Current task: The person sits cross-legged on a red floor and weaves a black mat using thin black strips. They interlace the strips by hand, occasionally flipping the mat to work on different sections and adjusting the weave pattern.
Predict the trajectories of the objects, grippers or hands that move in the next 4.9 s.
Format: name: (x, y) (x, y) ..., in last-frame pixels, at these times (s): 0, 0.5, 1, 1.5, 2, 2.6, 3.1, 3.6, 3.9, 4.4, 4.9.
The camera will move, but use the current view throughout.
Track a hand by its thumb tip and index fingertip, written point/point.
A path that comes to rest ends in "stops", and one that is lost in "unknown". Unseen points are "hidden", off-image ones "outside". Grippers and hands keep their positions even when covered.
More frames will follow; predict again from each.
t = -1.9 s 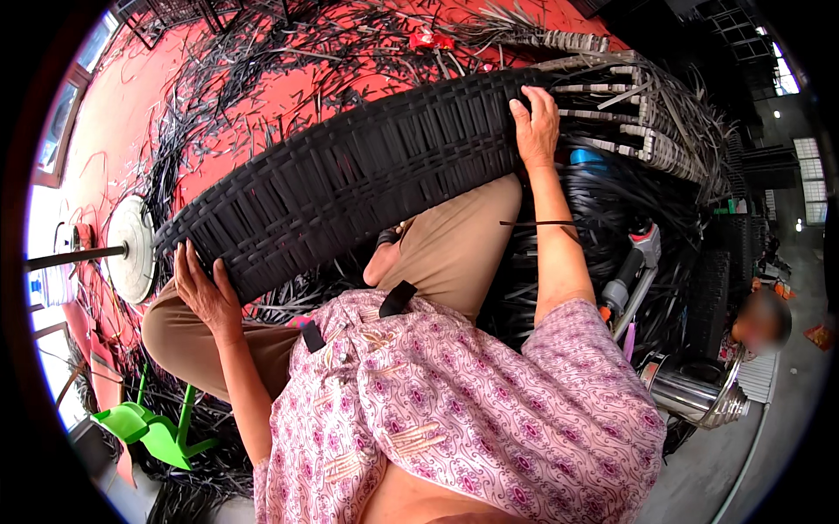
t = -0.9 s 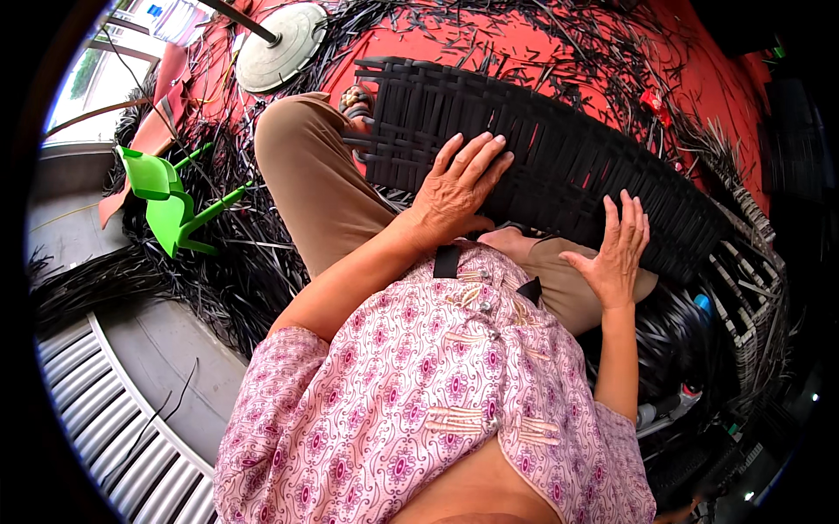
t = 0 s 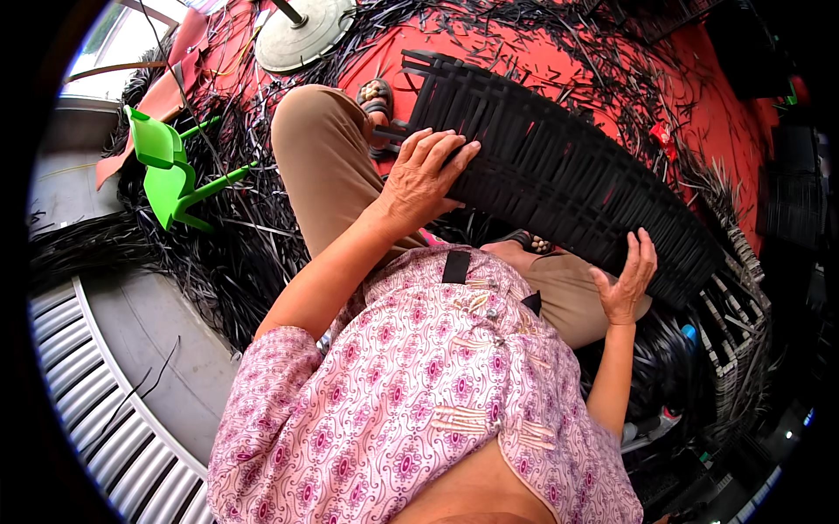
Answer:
black woven mat panel: (566, 168) (566, 164) (566, 117) (543, 107) (521, 116) (554, 115) (571, 104) (551, 93) (545, 96) (537, 113) (537, 143)
left hand: (457, 204)/(477, 147) (427, 88)/(434, 103) (404, 14)/(391, 21) (305, 191)/(310, 194) (279, 129)/(283, 123) (590, 225)/(621, 186) (589, 217)/(621, 179) (582, 220)/(613, 173) (586, 225)/(616, 179) (589, 229)/(620, 189) (587, 246)/(620, 206)
right hand: (597, 263)/(639, 234) (712, 255)/(719, 270) (697, 226)/(697, 242) (679, 234)/(680, 249) (651, 255)/(680, 258) (537, 332)/(533, 331) (525, 356)/(521, 357) (524, 360)/(520, 361) (526, 362)/(522, 363) (528, 365)/(525, 365) (644, 383)/(644, 378)

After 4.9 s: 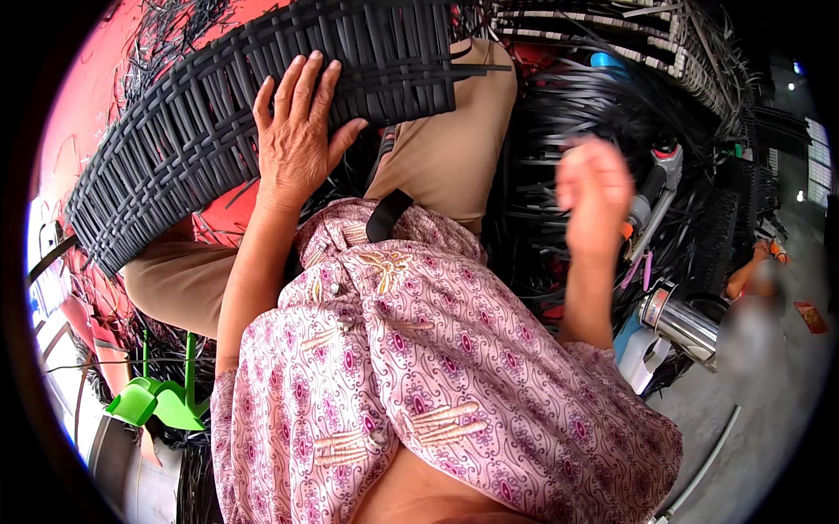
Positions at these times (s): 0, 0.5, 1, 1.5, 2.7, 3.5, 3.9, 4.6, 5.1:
black woven mat panel: (236, 118) (231, 112) (231, 112) (231, 112) (239, 153) stops
thin black weaving strip: hidden (321, 99) (306, 98) (486, 98) (434, 99) (365, 179) (350, 184) (383, 200) (395, 169)
left hand: (360, 118)/(334, 60) (322, 131)/(336, 102) (333, 115)/(365, 128) (371, 160)/(370, 155) (290, 193)/(312, 206) (338, 192)/(349, 180) (325, 193)/(341, 174) (370, 206)/(376, 193) (377, 172)/(380, 178)
right hand: (576, 158)/(570, 153) (405, 147)/(402, 135) (402, 143)/(398, 119) (467, 8)/(455, 13) (421, 110)/(418, 121) (387, 192)/(372, 181) (402, 183)/(358, 163) (393, 214)/(394, 207) (409, 178)/(411, 173)

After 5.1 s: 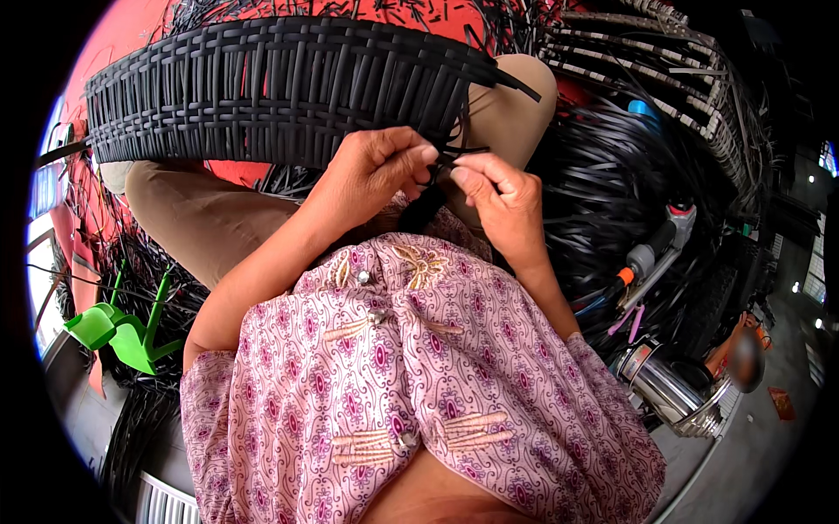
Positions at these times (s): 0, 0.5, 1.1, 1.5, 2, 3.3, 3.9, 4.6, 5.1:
thin black weaving strip: (446, 157) (460, 115) (461, 113) (451, 121) stops
left hand: (428, 154)/(427, 162) (451, 124)/(430, 109) (443, 122)/(432, 111) (437, 120)/(435, 100) (421, 117)/(420, 110) (397, 116)/(392, 95) stops
right hand: (458, 170)/(459, 165) (470, 119)/(466, 122) (470, 122)/(465, 127) (458, 127)/(455, 127) (461, 128)/(458, 136) (464, 128)/(469, 131) (461, 124)/(466, 130) (462, 125)/(468, 129) (462, 122)/(469, 123)

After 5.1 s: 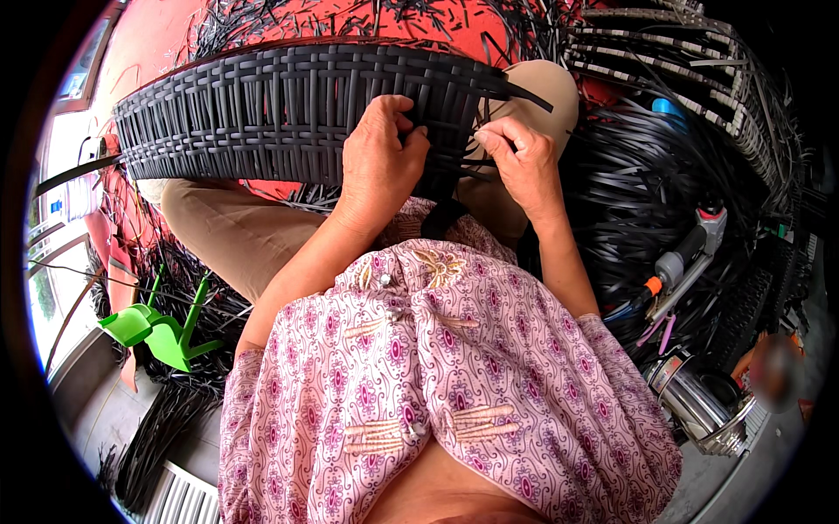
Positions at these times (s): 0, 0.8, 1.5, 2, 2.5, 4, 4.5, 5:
thin black weaving strip: (468, 136) (471, 139) (470, 136) (467, 138) (463, 139) (382, 118) (393, 99) (386, 107)
left hand: (417, 130)/(406, 106) (421, 130)/(406, 106) (411, 128)/(405, 105) (410, 129)/(407, 105) (413, 143)/(422, 120) (367, 123)/(364, 122) (383, 112)/(373, 100) (375, 113)/(373, 104)
right hand: (480, 133)/(487, 133) (483, 137)/(492, 140) (480, 136)/(490, 140) (480, 137)/(489, 141) (476, 136)/(485, 140) (386, 131)/(387, 114) (407, 104)/(411, 103) (390, 110)/(399, 110)

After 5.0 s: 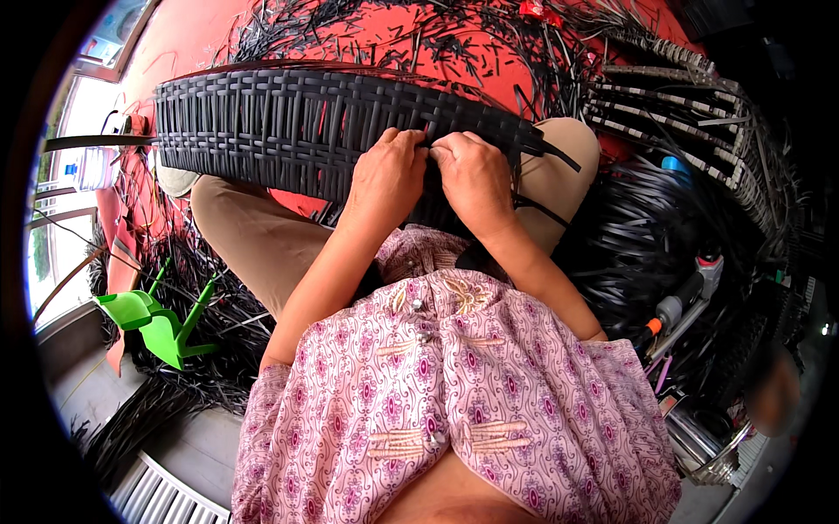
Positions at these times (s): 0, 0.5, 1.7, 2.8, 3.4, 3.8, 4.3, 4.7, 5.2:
black woven mat panel: (354, 131) (335, 119) (339, 124) (330, 123) (328, 125) (333, 122) stops
thin black weaving strip: (430, 147) (390, 146) (393, 148) (370, 132) (339, 130) (345, 120) (341, 124) stops
left hand: (420, 150)/(418, 141) (379, 144)/(378, 141) (381, 145)/(378, 139) (362, 130)/(358, 124) (323, 132)/(321, 133) (334, 125)/(324, 119) (328, 121)/(330, 115) stops
right hand: (434, 150)/(441, 151) (395, 155)/(398, 141) (402, 151)/(407, 140) (378, 132)/(381, 127) (348, 139)/(347, 112) (350, 119)/(352, 113) (349, 126)/(352, 120) stops

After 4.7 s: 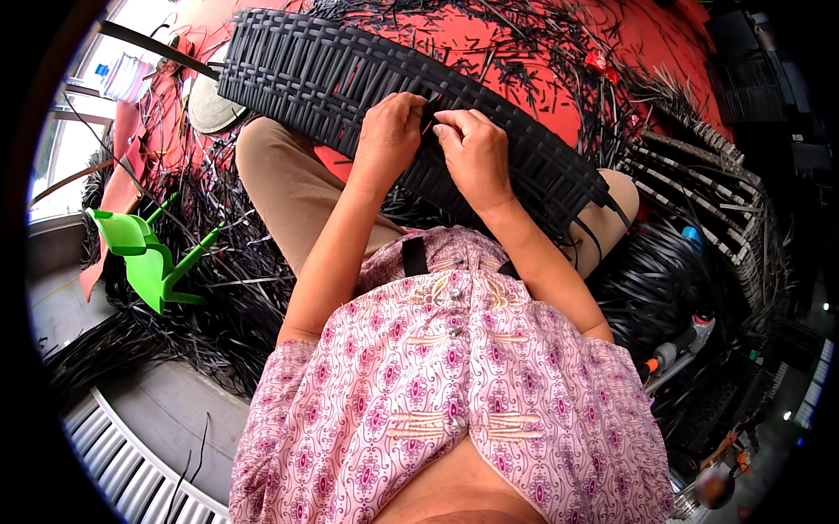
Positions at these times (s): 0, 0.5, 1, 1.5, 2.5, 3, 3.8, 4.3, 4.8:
black woven mat panel: (422, 115) (423, 115) (385, 106) (396, 107) (384, 109) (377, 109) (386, 115) stops
thin black weaving strip: (430, 118) (428, 117) (384, 95) (397, 89) (381, 102) (356, 61) (376, 76) (375, 79) (365, 86)
left hand: (418, 107)/(421, 104) (417, 110)/(416, 106) (370, 87)/(367, 87) (385, 96)/(381, 89) (373, 93)/(370, 90) (343, 62)/(345, 62) (369, 78)/(362, 76) (363, 75)/(363, 73) (353, 78)/(354, 76)
right hand: (438, 124)/(439, 117) (431, 122)/(440, 114) (397, 105)/(404, 90) (403, 95)/(408, 90) (393, 104)/(400, 94) (364, 74)/(368, 71) (383, 83)/(387, 78) (385, 82)/(385, 79) (373, 88)/(380, 78)

